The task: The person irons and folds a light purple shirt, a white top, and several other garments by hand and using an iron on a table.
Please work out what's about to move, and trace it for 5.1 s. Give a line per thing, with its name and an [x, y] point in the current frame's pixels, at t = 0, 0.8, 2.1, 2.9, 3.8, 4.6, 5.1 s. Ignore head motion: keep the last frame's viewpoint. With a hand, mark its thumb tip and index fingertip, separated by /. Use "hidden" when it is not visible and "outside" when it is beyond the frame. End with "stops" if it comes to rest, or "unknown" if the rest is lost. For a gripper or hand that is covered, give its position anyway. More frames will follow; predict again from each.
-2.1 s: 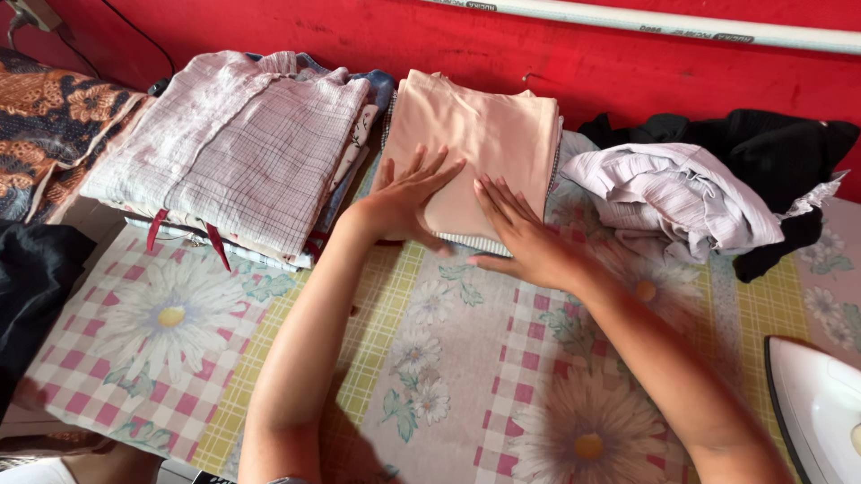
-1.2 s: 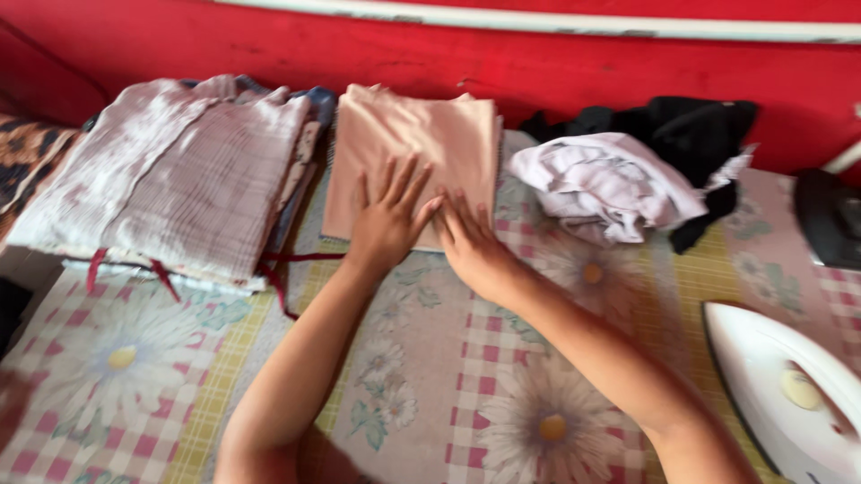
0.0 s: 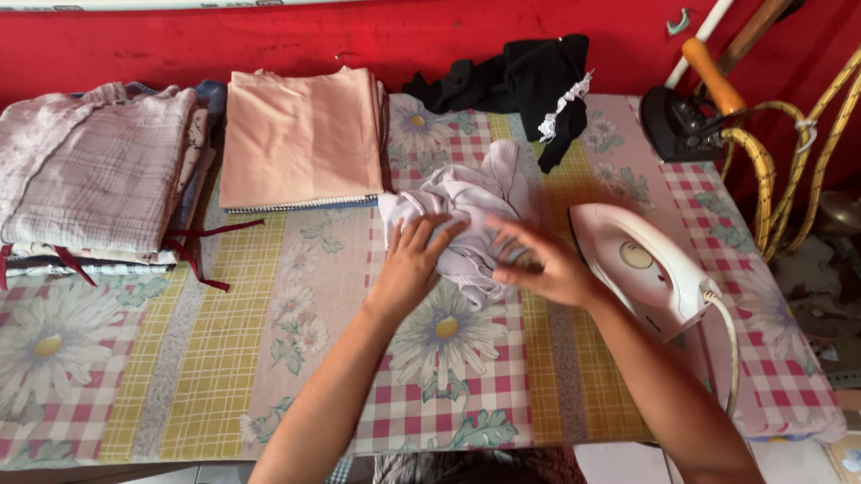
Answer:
light purple shirt: [460, 222] [489, 317] [468, 321] [469, 293] [482, 310] [488, 249] [455, 230]
left hand: [433, 254]/[468, 218] [451, 267]/[446, 226] [398, 286]/[353, 231] [481, 272]/[412, 197] [472, 278]/[434, 210] [440, 166]/[437, 120] [381, 119]/[384, 85]
right hand: [493, 281]/[484, 223] [500, 276]/[493, 231] [491, 292]/[480, 246] [490, 289]/[480, 245] [601, 221]/[620, 184] [533, 243]/[528, 229] [493, 233]/[492, 185]

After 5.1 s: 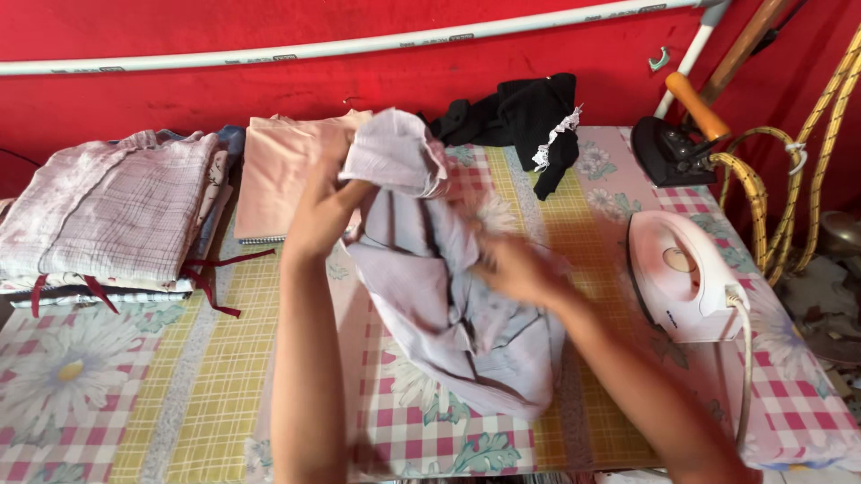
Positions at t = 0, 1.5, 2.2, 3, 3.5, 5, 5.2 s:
light purple shirt: [444, 276] [503, 232] [492, 223] [493, 247] [483, 264] [680, 186] [699, 194]
left hand: [372, 179]/[375, 150] [398, 160]/[399, 152] [377, 171]/[386, 127] [386, 191]/[379, 178] [384, 202]/[387, 181] unknown
right hand: [482, 279]/[479, 234] [607, 186]/[606, 158] [631, 162]/[635, 139] [644, 155]/[654, 128] [620, 203]/[622, 192] [857, 271]/outside [735, 346]/[738, 278]

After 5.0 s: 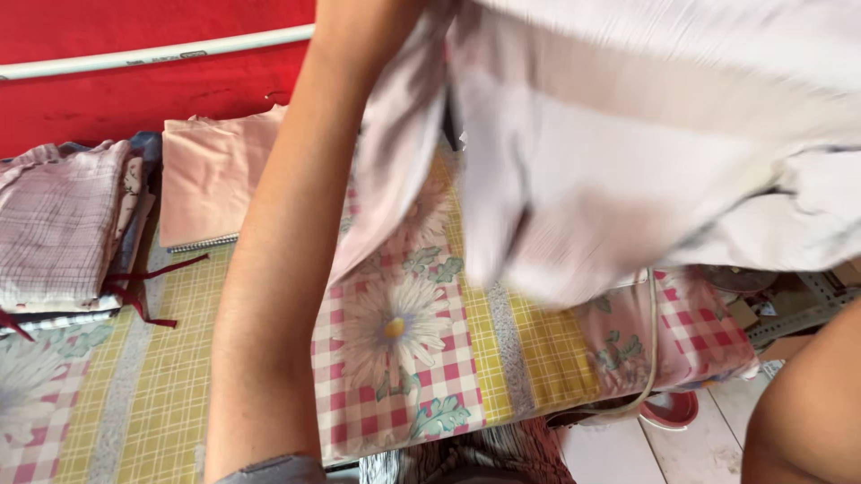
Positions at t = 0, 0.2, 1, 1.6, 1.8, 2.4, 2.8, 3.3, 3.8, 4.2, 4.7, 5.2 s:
light purple shirt: [605, 148] [620, 154] [405, 273] [407, 288] [401, 282] [407, 295] [403, 292] [391, 305] [395, 303] [406, 326] [406, 322] [377, 317]
white electric iron: [603, 239] [603, 239] [603, 239] [603, 239] [603, 239] [603, 239] [603, 239] [623, 248] [634, 239] stops
right hand: [765, 214]/[791, 152] [664, 295]/[664, 231] [363, 425]/[344, 376] [540, 356]/[545, 333] [573, 342]/[571, 336] [547, 330]/[551, 295] [554, 336]/[557, 312] [635, 277]/[629, 262] [558, 344]/[554, 315] [627, 394]/[614, 370] [578, 371]/[566, 354] [342, 309]/[326, 299]

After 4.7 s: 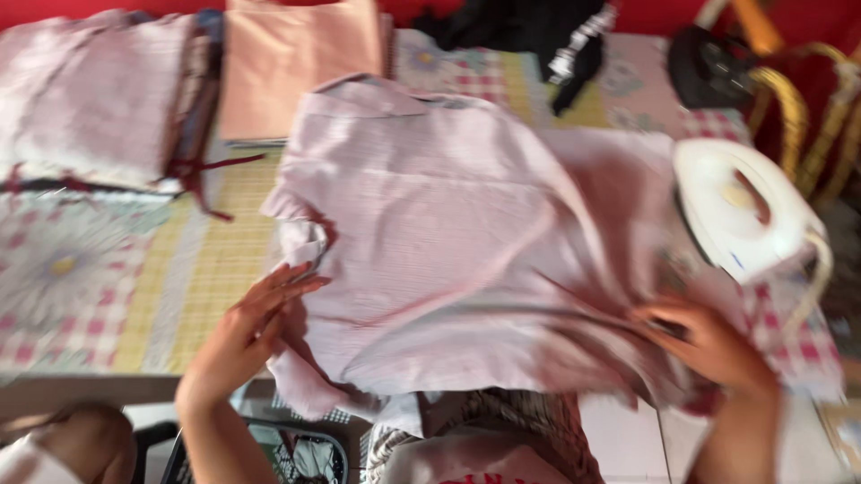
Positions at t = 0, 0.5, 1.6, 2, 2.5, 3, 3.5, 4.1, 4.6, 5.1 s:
light purple shirt: [464, 249] [437, 240] [426, 234] [451, 245] [458, 234] [449, 252] [438, 243] [442, 250] [443, 241] [441, 239]
left hand: [295, 320]/[321, 283] [277, 323]/[257, 306] [269, 233]/[226, 197] [351, 97]/[315, 76] [299, 47]/[289, 48] [405, 199]/[389, 150] [398, 185]/[382, 148] [367, 173]/[358, 147] [363, 168]/[355, 143] [363, 165]/[350, 126]
right hand: [633, 331]/[624, 312] [401, 224]/[385, 210] [425, 145]/[413, 132] [613, 149]/[618, 120] [643, 109]/[644, 112] [581, 212]/[582, 180] [579, 188]/[596, 154] [431, 127]/[443, 104] [455, 128]/[463, 114] [462, 106]/[460, 103]

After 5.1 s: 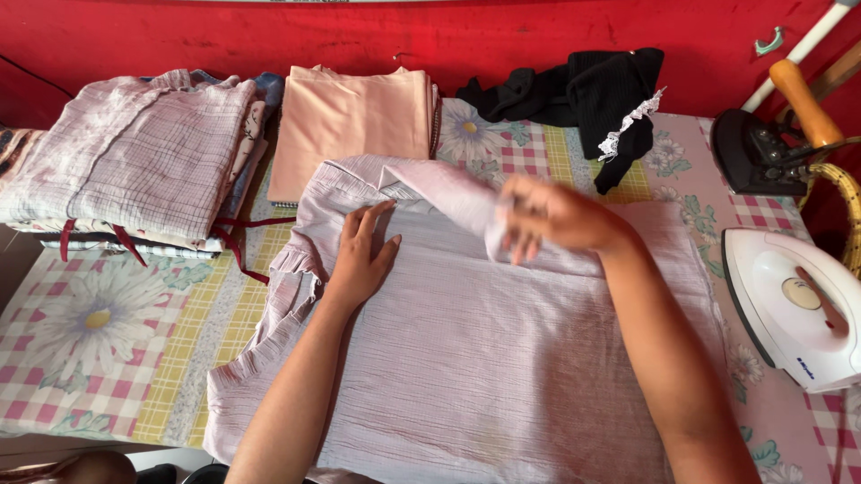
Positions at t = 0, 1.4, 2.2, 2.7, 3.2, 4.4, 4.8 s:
light purple shirt: [478, 329] [485, 325] [473, 328] [461, 320] stops
white electric iron: [798, 307] [798, 307] [798, 307] [798, 307] [788, 303] [621, 307] [563, 239]
left hand: [399, 241]/[390, 203] [399, 299]/[386, 248] [354, 357]/[311, 315] [326, 281]/[295, 251] [441, 344]/[417, 298] [429, 347]/[402, 301] [429, 348]/[401, 300]
right hand: [509, 197]/[506, 191] [689, 305]/[706, 269] [714, 399]/[751, 394] [626, 357]/[642, 311] [793, 289]/[839, 267] [629, 296]/[619, 264] [556, 229]/[565, 200]

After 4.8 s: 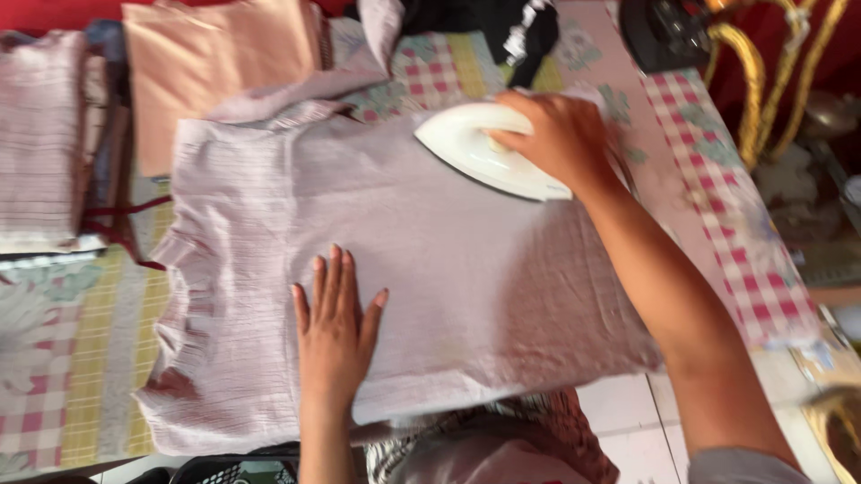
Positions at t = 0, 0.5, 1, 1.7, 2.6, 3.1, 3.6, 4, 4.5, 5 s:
white electric iron: [500, 151] [589, 320] [532, 243] [255, 230] [489, 288] [301, 303] [240, 365] [431, 337] [579, 251] [454, 185]
left hand: [384, 297]/[344, 254] [379, 296]/[340, 255] [330, 302]/[308, 265] [272, 322]/[220, 301] [260, 341]/[231, 312] [212, 411]/[158, 410] [169, 422]/[169, 432] [305, 327]/[286, 304] [359, 299]/[324, 270] [356, 304]/[321, 275]
right hand: [492, 141]/[496, 107] [612, 320]/[611, 287] [537, 228]/[542, 192] [250, 218]/[242, 183] [517, 268]/[491, 245] [318, 286]/[292, 263] [269, 350]/[229, 323] [460, 323]/[437, 295] [599, 243]/[591, 217] [461, 178]/[453, 142]

